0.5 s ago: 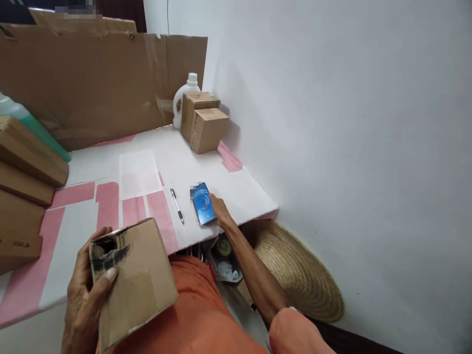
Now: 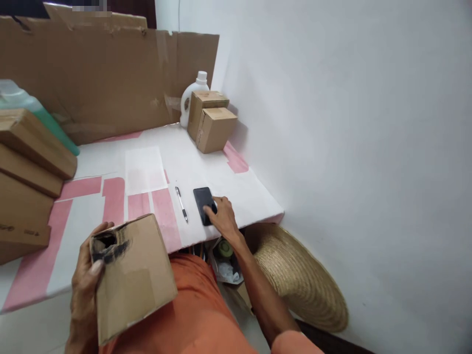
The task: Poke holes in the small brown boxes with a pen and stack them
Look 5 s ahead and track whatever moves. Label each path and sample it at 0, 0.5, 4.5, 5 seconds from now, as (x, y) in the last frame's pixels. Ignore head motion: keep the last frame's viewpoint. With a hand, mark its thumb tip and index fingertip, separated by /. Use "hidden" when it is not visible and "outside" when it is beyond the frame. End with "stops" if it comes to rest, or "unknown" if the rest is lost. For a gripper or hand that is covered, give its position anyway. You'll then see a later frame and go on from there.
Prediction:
small brown cardboard box: (135, 277) (136, 224) (227, 141) (227, 141)
small brown cardboard box: (19, 237) (19, 237) (110, 193) (117, 212)
left hand: (107, 246)/(108, 225) (105, 247)/(107, 229) (77, 211)/(96, 206) (91, 230)/(107, 233)
right hand: (204, 209)/(206, 200) (156, 226)/(155, 205) (152, 206)/(154, 191) (152, 207)/(152, 205)

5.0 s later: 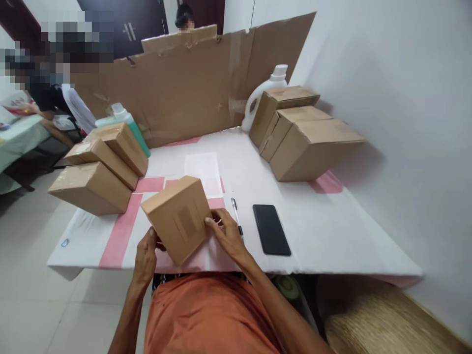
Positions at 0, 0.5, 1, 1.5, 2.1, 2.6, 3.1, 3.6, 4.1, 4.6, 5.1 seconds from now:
black and white pen: (237, 216) (237, 216) (237, 216) (237, 216) (237, 216) (237, 216) (237, 216) (232, 218) (241, 221) (201, 231) (213, 218)
small brown cardboard box: (178, 218) (180, 236) (188, 230) (199, 239) (203, 262) (201, 274) (200, 271) (204, 262) (206, 261) (202, 266) (203, 264)
left hand: (155, 228)/(165, 232) (153, 232)/(135, 218) (149, 226)/(143, 208) (164, 245)/(169, 243) (186, 240)/(174, 219) (186, 236)/(180, 221) (186, 229)/(185, 224) (185, 229)/(183, 227) (189, 240)/(183, 224) (193, 251)/(179, 221) (192, 249)/(178, 221)
right hand: (208, 217)/(206, 214) (195, 273)/(205, 221) (210, 253)/(216, 227) (222, 215)/(218, 213) (196, 227)/(204, 213) (188, 232)/(196, 224) (190, 231)/(198, 224) (234, 227)/(238, 225) (227, 220)/(229, 222) (191, 238)/(191, 240) (202, 216)/(202, 219)

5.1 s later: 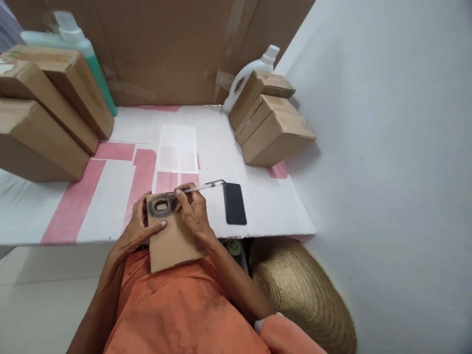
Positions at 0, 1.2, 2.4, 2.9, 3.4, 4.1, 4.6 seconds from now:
black smartphone: (235, 204) (233, 200) (167, 229) (178, 223) (163, 226) (222, 205) (223, 204)
small brown cardboard box: (174, 234) (175, 229) (190, 216) (167, 238) (184, 218) (175, 229) (177, 226)
left hand: (164, 220)/(149, 193) (165, 215)/(147, 192) (162, 216)/(149, 194) (164, 218)/(148, 194) (161, 212)/(151, 203) (164, 215)/(148, 195) (141, 220)/(131, 203)
right hand: (181, 188)/(179, 191) (226, 205)/(234, 202) (176, 213)/(156, 229) (188, 207)/(164, 216) (176, 205)/(152, 220) (231, 194)/(231, 210) (219, 213)/(220, 200)

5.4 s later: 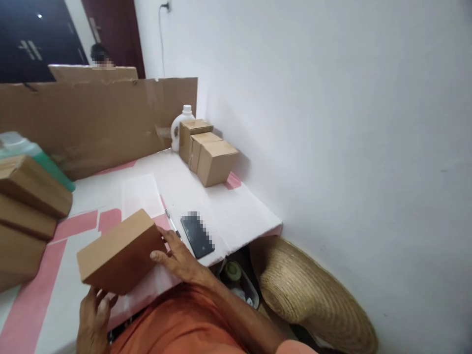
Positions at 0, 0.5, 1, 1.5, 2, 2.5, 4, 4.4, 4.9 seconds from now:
small brown cardboard box: (122, 253) (228, 188) (229, 177) stops
small brown cardboard box: (18, 256) (18, 256) (18, 256) (18, 256) (21, 238) (87, 219) (120, 246) (131, 241) (123, 246)
left hand: (107, 286)/(103, 265) (221, 208)/(208, 190) (209, 204)/(197, 193) outside outside/(26, 262) (56, 270)/(54, 267) unknown
right hand: (150, 251)/(151, 226) (249, 185)/(242, 182) (239, 191)/(239, 189) (122, 254)/(121, 253) (90, 262)/(101, 234) (127, 237)/(132, 225) (139, 267)/(142, 234) (153, 239)/(144, 263) (144, 261)/(123, 285)

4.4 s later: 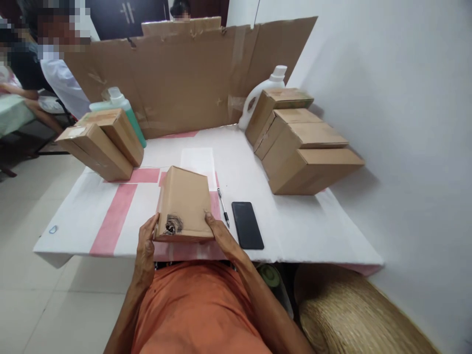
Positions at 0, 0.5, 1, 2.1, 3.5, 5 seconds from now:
black and white pen: (223, 206) (223, 206) (223, 206) (223, 206) (233, 220) (249, 226)
small brown cardboard box: (184, 206) (178, 208) (167, 223) (181, 265) (184, 264) (185, 263)
left hand: (145, 240)/(156, 217) (188, 245)/(141, 206) (142, 240)/(133, 199) (177, 218)/(174, 214) (186, 224)/(178, 217) (196, 232)/(178, 218)
right hand: (206, 212)/(191, 228) (194, 228)/(173, 239) (208, 221)/(207, 201) (197, 247)/(193, 230) (216, 211)/(210, 208) (221, 216)/(212, 213)

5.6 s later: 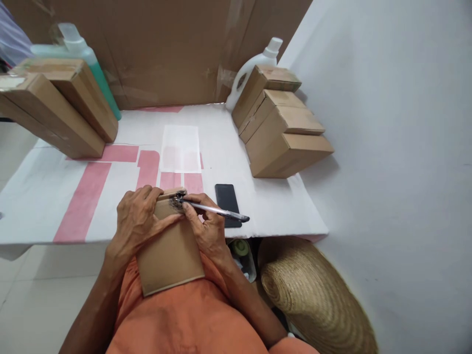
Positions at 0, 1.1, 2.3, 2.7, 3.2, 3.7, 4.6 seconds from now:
black smartphone: (228, 204) hidden (226, 212) (215, 215) (184, 221) (186, 221) (229, 203)
black and white pen: (214, 209) (243, 186) (199, 193) stops
small brown cardboard box: (170, 246) (169, 246) (168, 245) (168, 247) (164, 256) (164, 253) (167, 243)
left hand: (179, 210)/(161, 199) (180, 213)/(160, 200) (177, 208)/(159, 198) (171, 204)/(160, 197) (154, 204)/(156, 204) (158, 202)/(157, 200) (173, 198)/(159, 189)
right hand: (185, 204)/(181, 202) (213, 187)/(210, 191) (223, 210)/(221, 204) (217, 204)/(187, 215) (196, 200)/(164, 220) (196, 201)/(168, 215) (234, 193)/(233, 209)

